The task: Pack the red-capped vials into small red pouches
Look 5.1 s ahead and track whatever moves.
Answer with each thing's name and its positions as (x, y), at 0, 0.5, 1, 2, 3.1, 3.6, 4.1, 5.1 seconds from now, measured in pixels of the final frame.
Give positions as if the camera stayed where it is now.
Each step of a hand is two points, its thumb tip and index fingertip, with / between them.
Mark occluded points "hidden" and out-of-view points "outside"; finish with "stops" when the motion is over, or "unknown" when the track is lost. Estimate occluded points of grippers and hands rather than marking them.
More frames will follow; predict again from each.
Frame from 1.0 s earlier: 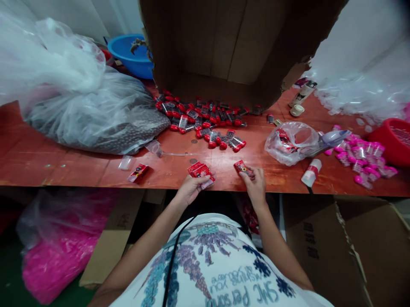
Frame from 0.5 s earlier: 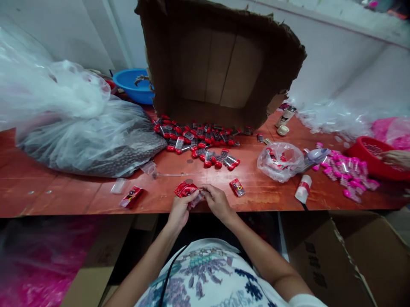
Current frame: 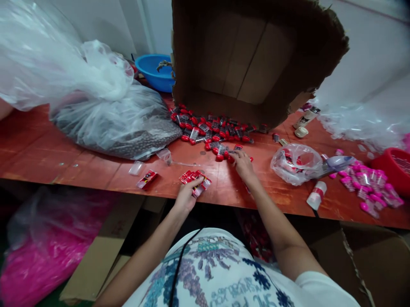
stack of small red pouches: (195, 181) (194, 181) (196, 179) (196, 181) (201, 179) (203, 179) (205, 179) (209, 180)
red-capped vial: (231, 157) (219, 184) (219, 184) (220, 188) (220, 185) (222, 186) (222, 186) (228, 190)
left hand: (203, 178)/(200, 175) (200, 176)/(199, 174) (206, 177)/(203, 174) (205, 176)/(203, 174) (216, 180)/(209, 176) (220, 186)/(214, 179) (221, 189)/(215, 180) (223, 189)/(220, 185)
right hand: (234, 161)/(227, 156) (218, 185)/(214, 176) (218, 184)/(220, 180) (217, 189)/(220, 183) (219, 189)/(222, 182) (219, 192)/(220, 183) (222, 190)/(227, 182) (222, 194)/(225, 179)

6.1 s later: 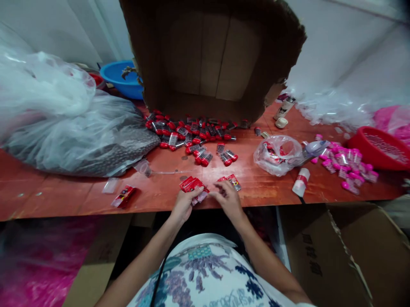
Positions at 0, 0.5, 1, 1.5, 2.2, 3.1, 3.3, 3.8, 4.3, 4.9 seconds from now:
stack of small red pouches: (193, 187) (187, 182) (183, 186) (178, 186) (178, 182) (191, 190) (192, 188) (184, 183) (181, 186) (180, 186)
red-capped vial: hidden hidden (214, 171) (199, 184) (195, 186) (232, 175) (233, 185) stops
red-capped vial: hidden hidden (231, 154) (231, 154) (231, 154) (231, 154) (231, 154) (231, 154) (222, 167) (198, 184)
left hand: (204, 188)/(200, 186) (197, 180)/(193, 178) (191, 181)/(188, 180) (186, 180)/(183, 179) (194, 185)/(187, 183) (202, 191)/(198, 184) (203, 188)/(198, 185) (193, 180)/(189, 180) (187, 179)/(185, 180) (187, 178)/(185, 179)
right hand: (215, 191)/(214, 185) (215, 173)/(208, 168) (217, 170)/(211, 166) (200, 189)/(197, 184) (198, 194)/(199, 187) (232, 182)/(234, 173) (237, 180)/(238, 173) (216, 171)/(208, 166) (225, 166)/(220, 161) (201, 189)/(198, 184)

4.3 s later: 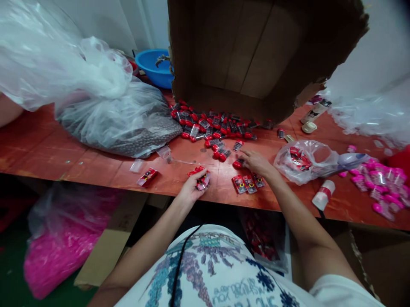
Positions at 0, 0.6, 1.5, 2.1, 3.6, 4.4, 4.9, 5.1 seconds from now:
stack of small red pouches: (199, 177) (198, 176) (201, 172) (204, 173) (212, 177) (197, 173) stops
red-capped vial: (239, 164) (217, 177) (217, 179) (220, 182) (253, 176) stops
red-capped vial: (238, 145) (238, 145) (238, 145) (238, 145) (238, 145) (238, 145) (234, 153) (230, 163)
red-capped vial: hidden hidden hidden hidden hidden (223, 155) (223, 155) (213, 167)
left hand: (206, 171)/(203, 171) (205, 170)/(203, 170) (215, 175)/(209, 172) (219, 179)/(213, 173) (224, 181)/(219, 174) (206, 170)/(202, 168) (200, 169)/(198, 167) (201, 169)/(199, 167)
right hand: (242, 164)/(238, 158) (219, 182)/(217, 177) (220, 185)/(220, 177) (223, 189)/(223, 182) (246, 183)/(246, 176) (220, 168)/(213, 161) (233, 158)/(230, 154) (227, 169)/(227, 157)

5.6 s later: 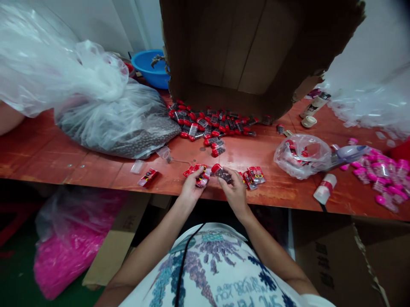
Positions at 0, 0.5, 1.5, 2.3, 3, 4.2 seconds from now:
stack of small red pouches: (198, 174) (196, 174) (198, 173) (202, 171) (209, 172) (211, 173)
left hand: (204, 168)/(203, 167) (205, 169)/(203, 167) (209, 169)/(204, 167) (217, 175)/(211, 172) (221, 181)/(217, 173) (224, 181)/(218, 177)
right hand: (222, 179)/(222, 168) (223, 181)/(223, 170) (224, 185)/(222, 174) (222, 187)/(222, 176) (225, 188)/(227, 179) (230, 190)/(232, 182)

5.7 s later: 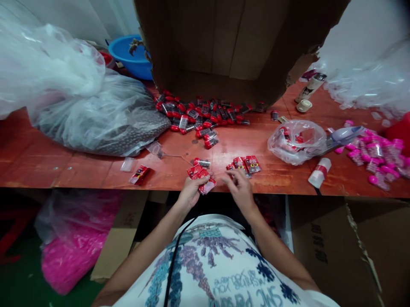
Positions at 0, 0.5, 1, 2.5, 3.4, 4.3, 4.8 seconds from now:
stack of small red pouches: (202, 177) (186, 179) (185, 179) (178, 167) (181, 168) (183, 169) (191, 171)
red-capped vial: (202, 163) (202, 163) (201, 164) (201, 172) (202, 174) (201, 173) (206, 174)
left hand: (211, 177)/(207, 171) (197, 176)/(194, 173) (194, 176)/(192, 172) (191, 165)/(187, 165) (195, 168)/(189, 167) (199, 172)/(195, 168) (206, 177)/(203, 170)
right hand: (226, 178)/(225, 172) (200, 181)/(198, 171) (200, 179)/(196, 167) (204, 176)/(203, 168) (207, 181)/(202, 172) (209, 177)/(208, 171) (209, 179)/(208, 169)

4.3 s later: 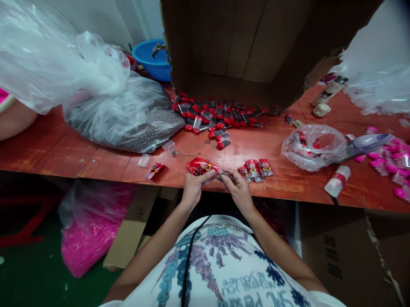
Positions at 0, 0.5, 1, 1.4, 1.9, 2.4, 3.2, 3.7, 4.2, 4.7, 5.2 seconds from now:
stack of small red pouches: (199, 167) (207, 169) (219, 173) (218, 176) (224, 181) (232, 184) (196, 168) (193, 165) (198, 164) (199, 162) (205, 161)
red-capped vial in red pouch: (265, 168) (265, 168) (265, 168) (265, 168) (282, 184) hidden hidden hidden hidden hidden hidden
red-capped vial: (244, 173) (244, 173) (244, 173) (244, 173) (273, 190) hidden hidden hidden hidden hidden hidden
red-capped vial: (252, 169) (252, 169) (252, 169) (257, 165) (275, 186) hidden hidden hidden hidden hidden hidden
red-capped vial: (215, 172) (219, 174) (231, 176) (261, 170) hidden hidden hidden hidden hidden hidden hidden
red-capped vial: (224, 143) (224, 143) (224, 143) (224, 143) (224, 143) (224, 143) (224, 143) (223, 151) (220, 163) (217, 169) (217, 169)
left hand: (215, 171)/(210, 167) (221, 176)/(217, 170) (231, 180)/(227, 175) (226, 179)/(224, 173) (229, 186)/(231, 179) (242, 187)/(238, 183) (206, 167)/(203, 163) (199, 158)/(198, 158) (205, 158)/(201, 157) (209, 159)/(204, 157) (221, 171)/(215, 164)
right hand: (224, 177)/(222, 171) (223, 179)/(222, 168) (229, 181)/(230, 175) (250, 171)/(262, 156) (271, 197)/(275, 178) (280, 199)/(274, 198) (212, 168)/(207, 162) (225, 152)/(222, 148) (225, 165)/(222, 160) (222, 171)/(218, 166) (224, 171)/(221, 166)

